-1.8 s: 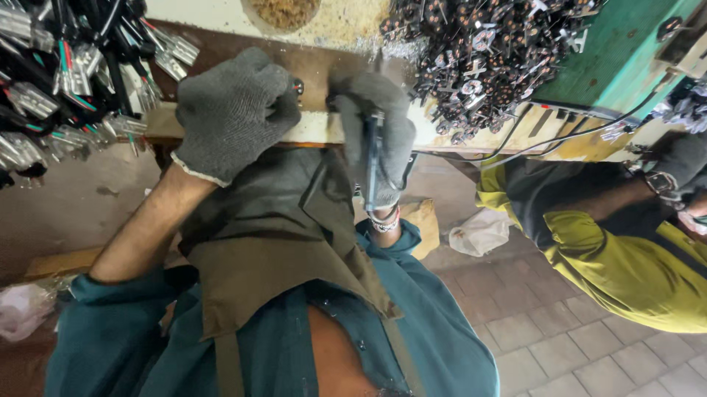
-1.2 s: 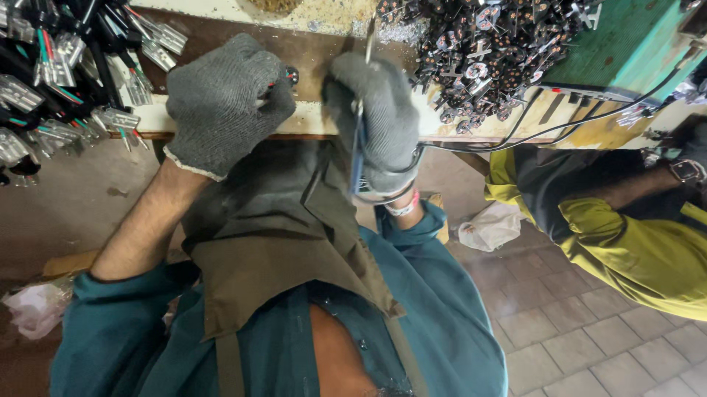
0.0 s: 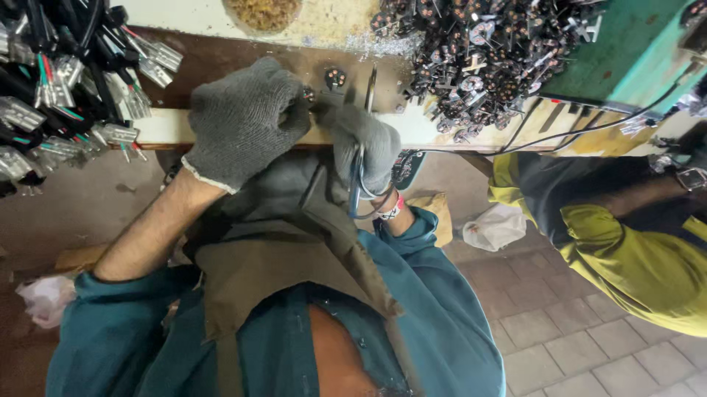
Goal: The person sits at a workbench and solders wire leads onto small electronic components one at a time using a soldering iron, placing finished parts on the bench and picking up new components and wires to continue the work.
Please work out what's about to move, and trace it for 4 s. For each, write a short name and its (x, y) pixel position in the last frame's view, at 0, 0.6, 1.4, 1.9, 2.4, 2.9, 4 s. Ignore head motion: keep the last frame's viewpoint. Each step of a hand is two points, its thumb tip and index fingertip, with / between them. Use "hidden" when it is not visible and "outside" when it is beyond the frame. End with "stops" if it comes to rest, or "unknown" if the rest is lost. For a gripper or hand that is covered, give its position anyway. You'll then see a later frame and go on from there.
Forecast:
blue-handled soldering iron: (360, 152) (351, 154) (380, 154) (376, 156) (366, 148) (366, 154) (370, 149)
black cable with red and green leads: hidden hidden hidden (299, 138) (297, 132) (294, 136) (271, 150)
left hand: (302, 109)/(292, 102) (264, 125)/(249, 104) unknown
right hand: (337, 127)/(337, 117) (335, 117)/(331, 107) (367, 116)/(376, 112) (335, 114)/(331, 102) (315, 136)/(355, 105) (306, 133)/(344, 114) (322, 146)/(355, 99)

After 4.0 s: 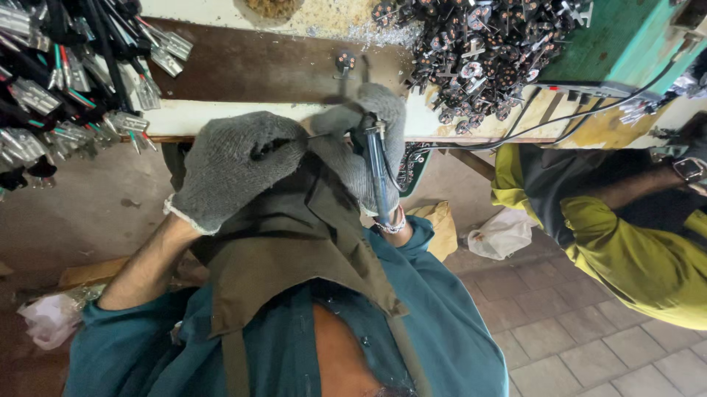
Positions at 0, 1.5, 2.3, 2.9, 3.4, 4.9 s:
blue-handled soldering iron: (373, 143) (383, 133) (370, 124) (359, 157) (349, 162) (343, 160)
black cable with red and green leads: (276, 143) (218, 58) (294, 84) (305, 86) hidden hidden
left hand: (298, 152)/(293, 137) (247, 63)/(247, 58) (302, 93)/(293, 88) (301, 99)/(296, 88) (308, 106)/(305, 88) (306, 104)/(301, 95)
right hand: (326, 141)/(358, 95) (347, 97)/(379, 84) (334, 104)/(359, 83) (339, 143)/(343, 131) (333, 150)/(334, 135) (327, 141)/(329, 129)

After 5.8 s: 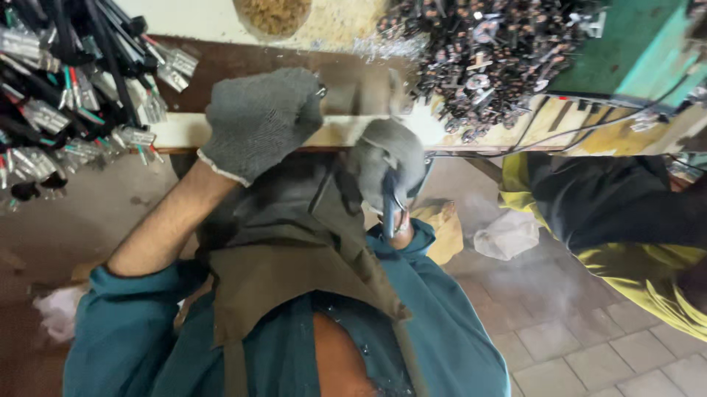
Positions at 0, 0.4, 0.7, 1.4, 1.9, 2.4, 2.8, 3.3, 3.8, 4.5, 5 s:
blue-handled soldering iron: (391, 176) (371, 160) (354, 153) (362, 161) (381, 142) (383, 140) (392, 137) (378, 137) (391, 150) (372, 150) (353, 147)
small round black component: (320, 90) (320, 96) (318, 94) (314, 88) (318, 102) (314, 105) (309, 109) (310, 106) hidden hidden (302, 101)
black cable with red and green leads: hidden hidden (204, 144) (304, 114) (312, 121) (306, 125) (293, 120) (300, 125) (253, 64) (209, 6) (298, 126)
left hand: (315, 104)/(308, 100) (318, 118)/(310, 104) (317, 109)/(307, 99) (299, 125)/(297, 105) (307, 129)/(303, 118) (311, 134)/(306, 123) (305, 131)/(296, 118) (307, 134)/(300, 120) (259, 80)/(254, 87) (216, 13)/(212, 16) (296, 131)/(291, 122)
right hand: (362, 141)/(364, 134) (350, 133)/(349, 124) (337, 128)/(340, 119) (328, 125)/(343, 124) (329, 130)/(375, 99) (344, 131)/(378, 99) (357, 125)/(386, 89) (330, 132)/(370, 92) (350, 124)/(384, 111) (335, 122)/(357, 111) (316, 132)/(335, 107)

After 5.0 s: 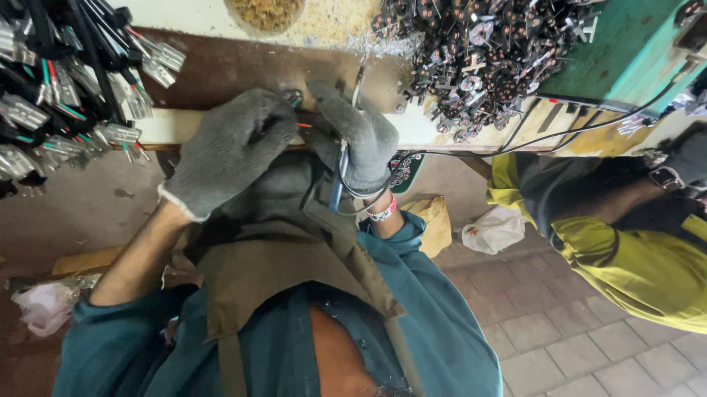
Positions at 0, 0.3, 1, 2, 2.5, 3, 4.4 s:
blue-handled soldering iron: (345, 146) (346, 142) (346, 135) (355, 167) (339, 167) (344, 162) (354, 161)
small round black component: (293, 98) hidden hidden (303, 92) (305, 94) (304, 89) (307, 102)
black cable with red and green leads: (289, 124) (305, 120) (303, 96) (299, 93) (300, 97) (300, 92) (302, 100)
left hand: (287, 129)/(281, 119) (293, 123)/(288, 109) (294, 102)/(281, 98) (292, 99)/(279, 101) (298, 110)/(287, 102) stops
right hand: (308, 129)/(327, 104) (316, 117)/(326, 101) (300, 114)/(328, 95) (335, 149)/(338, 132) (322, 152)/(324, 139) (320, 143)/(329, 136) (323, 137)/(328, 125)

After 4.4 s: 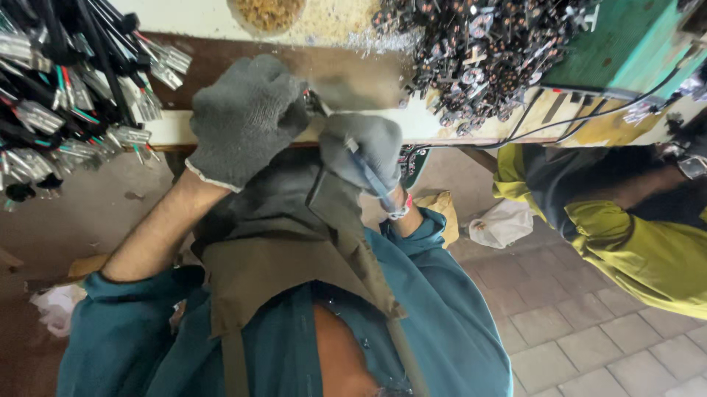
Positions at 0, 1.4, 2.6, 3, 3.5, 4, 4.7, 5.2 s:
blue-handled soldering iron: (358, 157) (365, 141) (353, 141) (390, 139) (386, 141) (381, 135) (398, 152) (361, 137)
black cable with red and green leads: hidden hidden hidden hidden hidden outside (301, 131) (297, 125)
left hand: (300, 102)/(292, 95) (298, 107)/(297, 95) (292, 118)/(287, 95) (292, 125)/(309, 81) (100, 36)/outside (99, 55)/outside (297, 143)/(287, 137) (290, 139)/(284, 126)
right hand: (327, 133)/(332, 121) (351, 119)/(354, 93) (336, 119)/(336, 107) (380, 110)/(392, 102) (370, 110)/(383, 103) (364, 105)/(376, 97) (339, 119)/(357, 132) (312, 129)/(343, 100)

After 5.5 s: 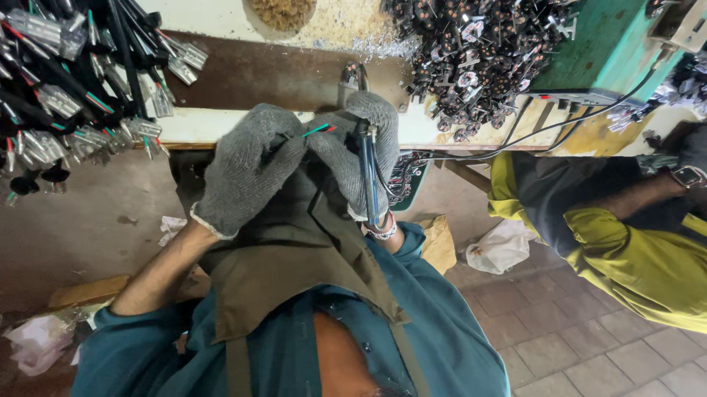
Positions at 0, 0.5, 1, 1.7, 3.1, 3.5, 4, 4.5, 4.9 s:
blue-handled soldering iron: (366, 143) (369, 158) (373, 162) (370, 151) (389, 142) (372, 140) (362, 130) (370, 168) (361, 172)
small round black component: (350, 75) (350, 75) (350, 75) (350, 75) (351, 80) (345, 91) (323, 92) stops
black cable with red and green leads: (304, 135) (308, 135) (304, 134) (312, 142) (221, 78) (217, 40) (285, 103) (188, 154) (188, 155)
left hand: (298, 144)/(291, 135) (299, 142)/(292, 129) (296, 138)/(293, 132) (308, 153)/(304, 148) (242, 72)/(242, 73) (237, 33)/(228, 34) (300, 104)/(289, 95) (313, 107)/(304, 107) (314, 113)/(305, 109)
right hand: (314, 145)/(349, 109) (318, 146)/(349, 118) (323, 147)/(342, 127) (326, 146)/(358, 122) (352, 108)/(384, 99) (336, 107)/(364, 101) (325, 116)/(352, 95) (354, 152)/(357, 139) (345, 159)/(349, 145)

